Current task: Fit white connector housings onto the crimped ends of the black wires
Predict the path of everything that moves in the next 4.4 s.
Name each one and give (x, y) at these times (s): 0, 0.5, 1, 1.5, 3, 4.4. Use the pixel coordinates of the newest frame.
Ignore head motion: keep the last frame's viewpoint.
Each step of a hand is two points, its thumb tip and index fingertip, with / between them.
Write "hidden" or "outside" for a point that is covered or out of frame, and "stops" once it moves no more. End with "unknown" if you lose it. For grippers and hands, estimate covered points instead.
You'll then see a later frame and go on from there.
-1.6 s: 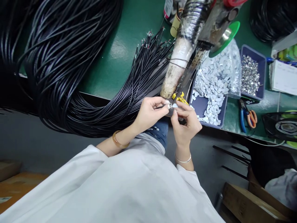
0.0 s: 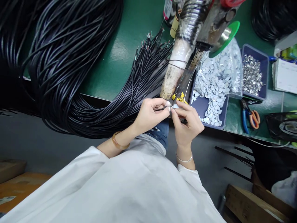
left hand: (170, 111)/(169, 113) (170, 111)/(169, 114) (169, 110)/(168, 114) (170, 111)/(168, 115) (123, 111)/(124, 97) (173, 127)/(174, 131)
right hand: (173, 112)/(173, 111) (204, 122)/(216, 118) (173, 113)/(173, 112) (176, 114)/(176, 114) (208, 112)/(208, 115) (200, 108)/(200, 111)

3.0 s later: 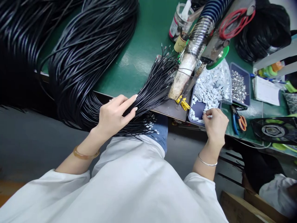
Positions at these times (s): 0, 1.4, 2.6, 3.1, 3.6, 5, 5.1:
black wire: hidden (169, 125) (166, 117) (165, 116) (166, 110) (167, 107) (167, 106)
small white connector: hidden (199, 110) (176, 113) (176, 111) (182, 110) (180, 106) (181, 106)
left hand: (135, 108)/(137, 96) (178, 125)/(177, 130) (180, 120)/(176, 121) (178, 119)/(177, 119) (176, 112)/(176, 113) (176, 109)/(175, 110) (177, 108)/(176, 110)
right hand: (206, 115)/(206, 117) (199, 111)/(199, 113) (178, 115)/(178, 117) (181, 115)/(180, 117) (184, 117)/(184, 118) (179, 112)/(180, 111) (179, 112)/(180, 112)

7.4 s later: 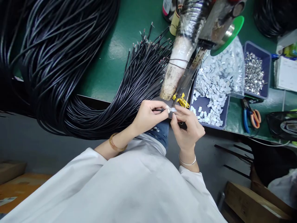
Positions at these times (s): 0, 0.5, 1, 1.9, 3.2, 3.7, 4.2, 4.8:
black wire: (159, 110) (160, 130) hidden hidden hidden hidden hidden hidden
small white connector: (173, 110) (179, 131) hidden hidden hidden hidden hidden hidden
black wire: hidden hidden (139, 96) (159, 119) (159, 120) (159, 121) (157, 114) (156, 112)
small white connector: hidden hidden (201, 108) (186, 115) (171, 114) (171, 116) (174, 116) (174, 111)
left hand: (169, 112)/(171, 113) (168, 131)/(165, 131) (144, 91)/(146, 94) (172, 120)/(168, 118) (175, 123)/(170, 127) (175, 127)/(168, 129) (171, 118)/(169, 118) (171, 114)/(171, 116)
right hand: (173, 116)/(173, 118) (195, 117)/(198, 118) (201, 110)/(202, 113) (188, 119)/(189, 122) (174, 119)/(172, 118) (173, 122)/(173, 122) (179, 122)/(177, 122) (177, 118)/(177, 119)

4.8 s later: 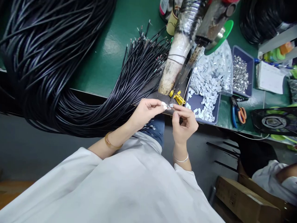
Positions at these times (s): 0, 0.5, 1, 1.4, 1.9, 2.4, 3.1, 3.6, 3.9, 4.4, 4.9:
black wire: (155, 107) (157, 103) (157, 102) (156, 104) (157, 104) (158, 105) (156, 122) hidden hidden hidden hidden
small white connector: (171, 106) (172, 103) (172, 103) (172, 105) (173, 103) (173, 102) (175, 125) hidden hidden hidden hidden
black wire: hidden hidden hidden hidden hidden hidden hidden (140, 88) (150, 116) (157, 112) (157, 114)
small white connector: hidden hidden hidden hidden hidden hidden hidden hidden (204, 99) (186, 107) (170, 109)
left hand: (169, 108)/(169, 111) (170, 105)/(168, 106) (169, 105)/(168, 107) (168, 106)/(169, 108) (168, 105)/(168, 106) (167, 106)/(169, 106) (163, 122)/(164, 122) (143, 87)/(145, 85) (168, 122)/(166, 115) (169, 113)/(170, 110) (173, 116)/(168, 117)
right hand: (174, 113)/(174, 113) (171, 110)/(171, 110) (171, 111)/(172, 112) (171, 111)/(171, 111) (171, 109)/(172, 108) (170, 106)/(170, 106) (217, 114)/(223, 112) (203, 104)/(204, 106) (205, 102)/(206, 104) (188, 111)/(188, 113) (172, 112)/(171, 112)

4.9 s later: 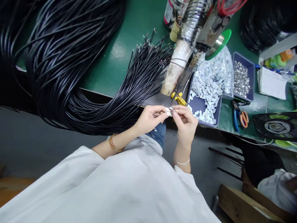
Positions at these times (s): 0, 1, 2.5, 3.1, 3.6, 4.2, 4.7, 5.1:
black wire: (159, 113) (158, 114) (157, 108) (157, 112) (156, 105) (159, 103) stops
small white connector: (171, 109) (170, 107) (172, 113) (169, 104) (174, 107) (175, 102) (173, 103) (173, 104)
left hand: (174, 115)/(170, 117) (167, 113)/(166, 117) (169, 112)/(165, 113) (169, 115)/(166, 117) (169, 107)/(167, 110) (171, 104)/(170, 107) (169, 105)/(168, 109) (169, 106)/(166, 109)
right hand: (173, 112)/(172, 112) (171, 114)/(169, 112) (176, 118)/(176, 118) (171, 115)/(170, 113) (176, 115)/(176, 113) (173, 110)/(174, 109) (173, 109)/(173, 108) (172, 112)/(173, 110)

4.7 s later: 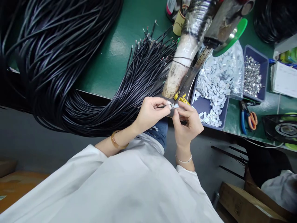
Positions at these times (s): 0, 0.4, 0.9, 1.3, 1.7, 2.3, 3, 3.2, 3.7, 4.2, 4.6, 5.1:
black wire: (160, 105) (160, 106) (160, 113) (159, 110) (162, 107) (161, 121) hidden hidden hidden hidden hidden hidden
small white connector: (176, 106) (175, 107) (173, 116) (175, 110) (178, 106) (176, 123) hidden hidden hidden hidden hidden hidden
black wire: hidden hidden hidden hidden hidden hidden (132, 84) (146, 101) (167, 113) (170, 115) (168, 115) (165, 111)
small white connector: hidden hidden hidden hidden hidden hidden hidden (200, 109) (180, 116) (176, 117) (174, 116) (181, 111)
left hand: (171, 108)/(170, 112) (172, 109)/(168, 112) (173, 118)/(168, 120) (171, 112)/(172, 115) (171, 109)/(174, 111) (170, 124)/(170, 127) (142, 78)/(140, 76) (158, 100)/(156, 99) (176, 120)/(174, 121) (180, 124)/(168, 130) (179, 126)/(165, 131) (173, 120)/(174, 119)
right hand: (175, 113)/(176, 111) (175, 115)/(176, 114) (177, 118)/(178, 119) (176, 115)/(177, 114) (174, 111)/(175, 110) (210, 127)/(206, 126) (199, 113)/(201, 116) (201, 111)/(202, 113) (184, 118)/(183, 120) (176, 120)/(175, 120) (175, 121)/(174, 121) (186, 117)/(183, 115)

